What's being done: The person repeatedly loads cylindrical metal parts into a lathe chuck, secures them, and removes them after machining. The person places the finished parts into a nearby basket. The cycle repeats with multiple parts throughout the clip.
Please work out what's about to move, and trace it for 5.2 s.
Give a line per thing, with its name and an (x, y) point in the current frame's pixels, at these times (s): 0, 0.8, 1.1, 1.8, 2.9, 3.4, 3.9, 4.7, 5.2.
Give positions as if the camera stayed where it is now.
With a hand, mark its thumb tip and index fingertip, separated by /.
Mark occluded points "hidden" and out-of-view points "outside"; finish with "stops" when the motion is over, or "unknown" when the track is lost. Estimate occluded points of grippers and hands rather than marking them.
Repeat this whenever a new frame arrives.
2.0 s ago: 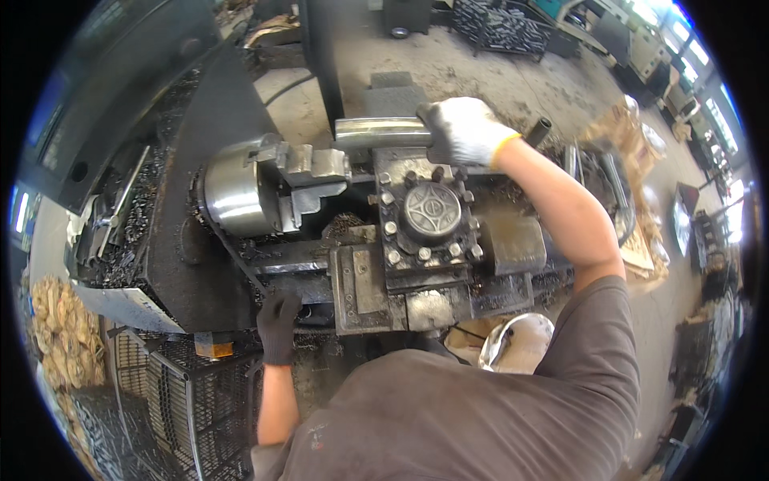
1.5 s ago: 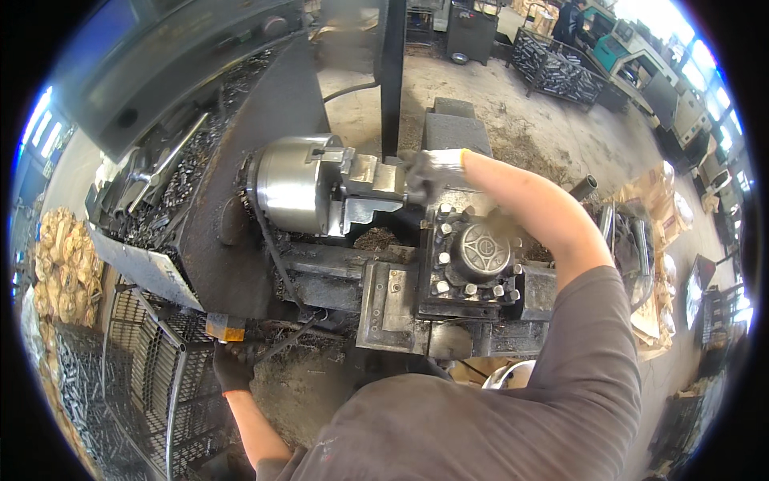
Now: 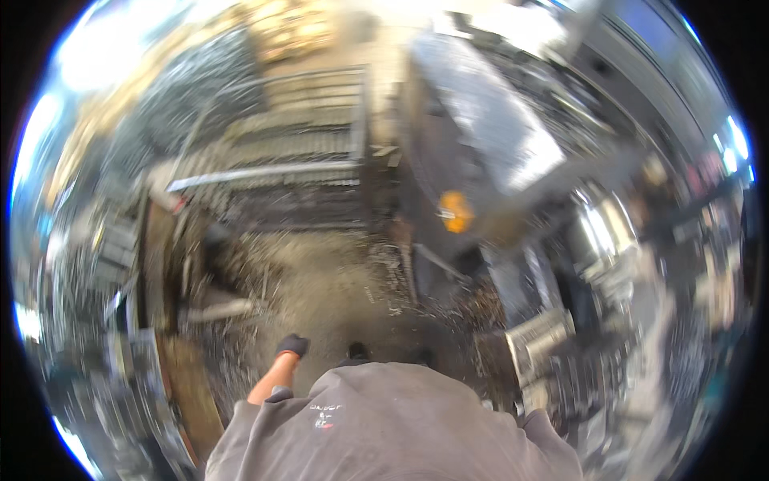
steel tube: hidden hidden hidden hidden hidden hidden (282, 173) (178, 193) (133, 420)
steel tube: hidden hidden hidden hidden hidden hidden (299, 183) (215, 182) (127, 312)
left hand: (307, 343)/(301, 344) (310, 402)/(315, 406) (261, 377)/(267, 382) outside (207, 260)/(201, 253) (221, 177)/(222, 179) (221, 180)/(222, 183) (191, 205)/(190, 201) (152, 396)/(143, 398)
right hand: (504, 394)/(503, 398) (364, 268)/(367, 269) (333, 248)/(338, 249) (298, 288)/(302, 288) (271, 169)/(275, 166) (289, 186)/(290, 194) (299, 186)/(296, 188) (221, 161)/(218, 169) (114, 290)/(112, 296)

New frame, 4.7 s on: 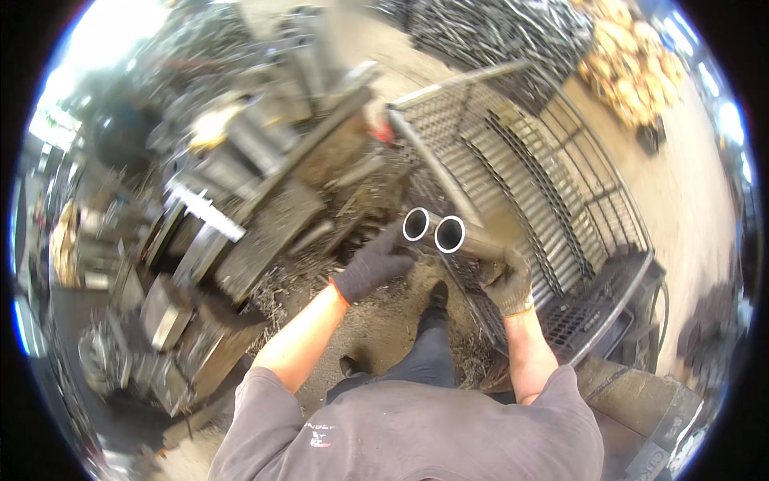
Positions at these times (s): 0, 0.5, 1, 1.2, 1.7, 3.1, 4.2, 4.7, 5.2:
steel tube: (421, 226) (151, 431) (144, 388) (140, 389) (129, 392) (129, 392) (129, 392) (129, 392) (96, 391)
steel tube: (471, 242) (197, 354) (78, 285) (95, 268) (88, 280) stops
steel tube: (101, 335) (101, 335) (101, 335) (101, 335) (101, 335) hidden (117, 339) (138, 263) hidden
curled metal shavings: hidden hidden (113, 344) (113, 344) (113, 344) (107, 386) hidden hidden hidden
left hand: (418, 259)/(420, 230) (182, 410)/(166, 395) (173, 377)/(168, 374) (169, 378)/(160, 372) (161, 406)/(150, 396) (153, 401)/(149, 396) (114, 321)/(101, 314) (109, 334)/(98, 325) (100, 383)/(105, 372)
right hand: (509, 247)/(493, 242) (192, 349)/(184, 345) (72, 280)/(71, 271) (94, 271)/(93, 262) (105, 314)/(102, 301) (110, 359)/(109, 365) (128, 311)/(130, 309) (152, 267)/(153, 261) (92, 349)/(90, 332)

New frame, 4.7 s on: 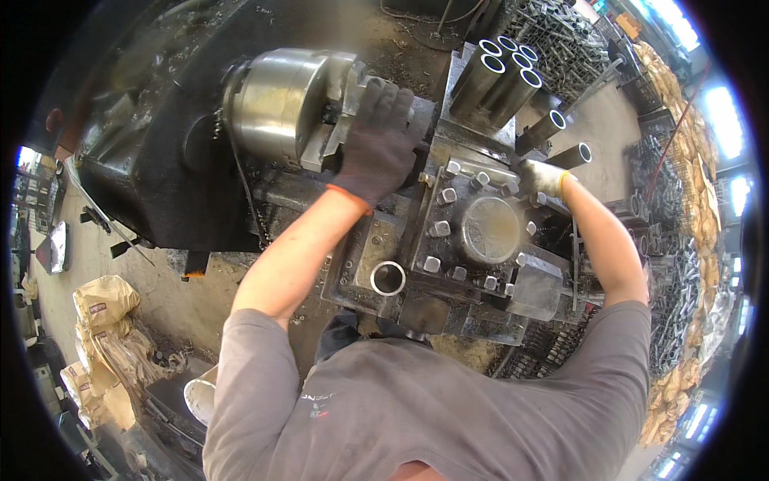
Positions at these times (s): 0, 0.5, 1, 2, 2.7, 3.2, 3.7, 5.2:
steel tube: (387, 278) (350, 211) (445, 144) (390, 129) (390, 129) (390, 129) hidden hidden
steel tube: (483, 148) hidden hidden hidden (627, 293) (464, 378) (269, 470) outside
left hand: (412, 148)/(421, 120) (366, 207)/(370, 187) (240, 250)/(246, 245) (181, 273)/(194, 275) (102, 77)/(83, 62) (287, 372)/(283, 371) (326, 452)/(328, 449) outside
right hand: (508, 194)/(503, 182) (458, 179)/(442, 129) (468, 166)/(480, 152) (451, 156)/(445, 140) (607, 283)/(617, 266) (445, 378)/(448, 353) (291, 450)/(269, 441) outside

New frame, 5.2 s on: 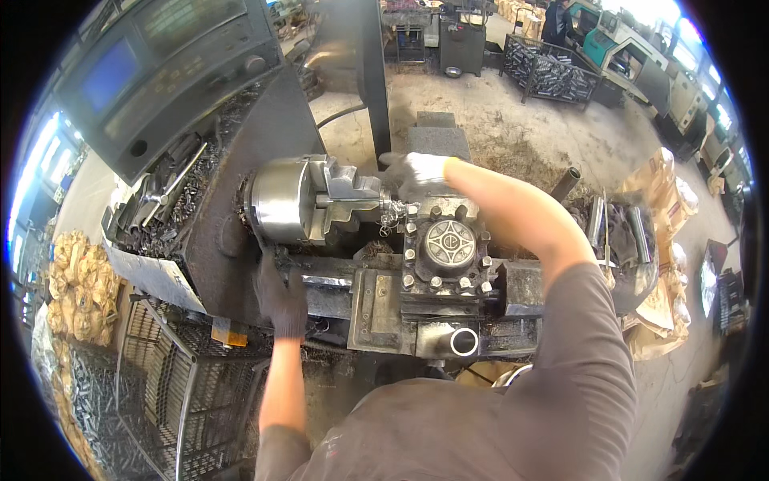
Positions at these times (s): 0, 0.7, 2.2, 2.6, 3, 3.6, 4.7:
steel tube: (358, 202) (340, 202) hidden hidden hidden hidden hidden
steel tube: (463, 343) (463, 343) (443, 336) (417, 170) (401, 201) (375, 196) hidden
left hand: (291, 279)/(269, 260) (396, 209)/(395, 178) (380, 210)/(381, 175) (276, 330)/(284, 328) (223, 349)/(236, 348) (217, 321)/(198, 315) (336, 477)/(338, 477)
right hand: (403, 189)/(383, 169) (396, 212)/(395, 213) (437, 347)/(444, 312) (468, 192)/(464, 180) (429, 205)/(422, 197) (556, 229)/(564, 205) (441, 334)/(443, 338)

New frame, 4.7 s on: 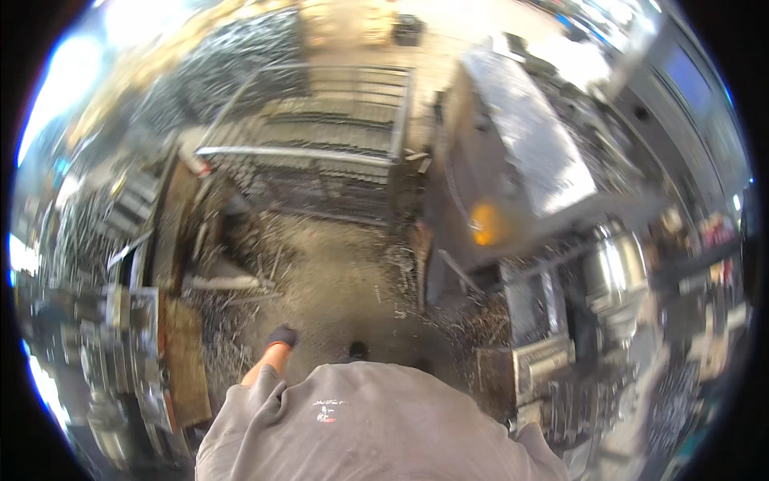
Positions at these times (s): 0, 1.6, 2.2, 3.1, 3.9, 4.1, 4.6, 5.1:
steel tube: hidden hidden hidden hidden (308, 161) (323, 146) (212, 189) (147, 333)
steel tube: hidden hidden hidden hidden (315, 158) (328, 143) (218, 181) (147, 304)
left hand: (295, 335)/(292, 335) (279, 463)/(278, 465) outside (245, 151)/(246, 148) (246, 152)/(247, 154) (247, 154)/(247, 154) (197, 176)/(215, 174) (151, 320)/(141, 325)
right hand: (477, 400)/(474, 402) (310, 274)/(313, 274) (310, 277)/(310, 275) (308, 158)/(307, 168) (318, 160)/(315, 165) (318, 148)/(320, 150) (246, 193)/(240, 193) (163, 319)/(156, 313)

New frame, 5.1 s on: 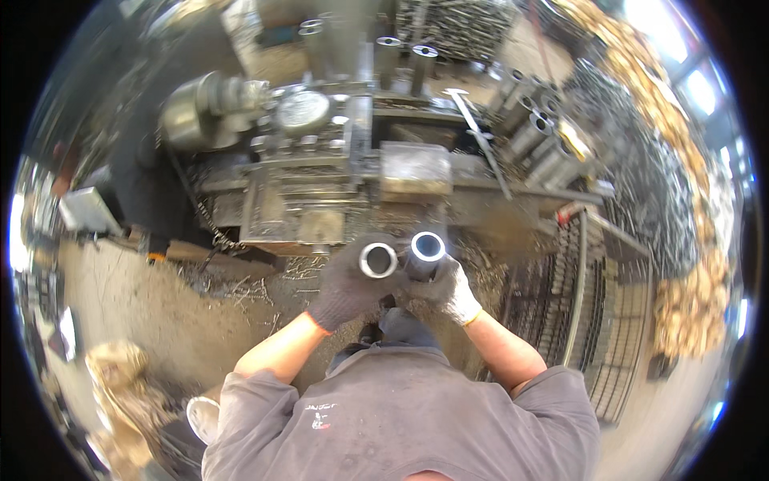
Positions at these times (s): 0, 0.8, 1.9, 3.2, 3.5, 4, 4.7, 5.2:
steel tube: (271, 98) (271, 98) (275, 110) hidden hidden hidden hidden (410, 49)
steel tube: (379, 261) (272, 194) (246, 183) stops
steel tube: (424, 254) (313, 195) stops
steel tube: (339, 41) (339, 41) (339, 41) (356, 51) (333, 61) (307, 104) (251, 103) (251, 103)
left hand: (401, 279)/(390, 244) (288, 209)/(279, 180) (241, 151)/(233, 122) (247, 217)/(247, 209) (219, 242)/(217, 236) (180, 271)/(186, 273) (160, 278)/(169, 283) (87, 141)/(75, 132)
right hand: (403, 284)/(410, 254) (337, 188)/(337, 177) (291, 99)/(301, 94) (349, 68)/(371, 62) (345, 72)/(356, 59) (337, 118)/(347, 112) (337, 105)/(338, 97) (392, 52)/(400, 47)

